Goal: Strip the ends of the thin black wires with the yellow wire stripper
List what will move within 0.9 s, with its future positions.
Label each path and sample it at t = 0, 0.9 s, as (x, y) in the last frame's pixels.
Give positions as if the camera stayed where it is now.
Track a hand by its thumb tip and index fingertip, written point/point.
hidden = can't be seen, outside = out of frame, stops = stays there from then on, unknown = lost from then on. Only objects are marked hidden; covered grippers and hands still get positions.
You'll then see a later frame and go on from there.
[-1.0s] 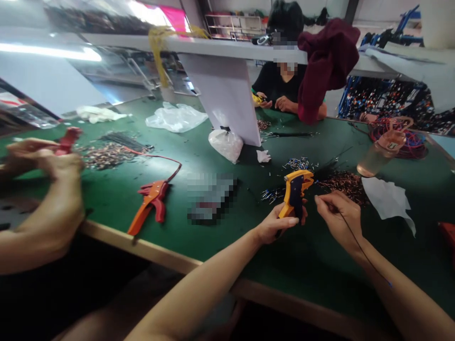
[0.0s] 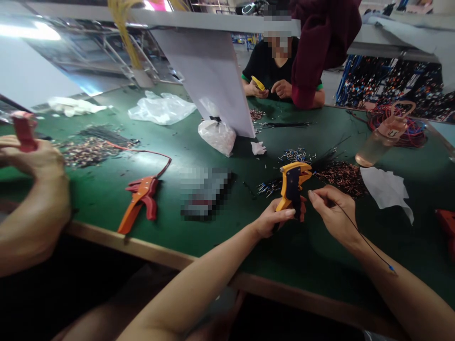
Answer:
thin black wire with blue tip: (356, 229) (357, 220)
left hand: (293, 214)/(305, 204) (298, 210)/(297, 210)

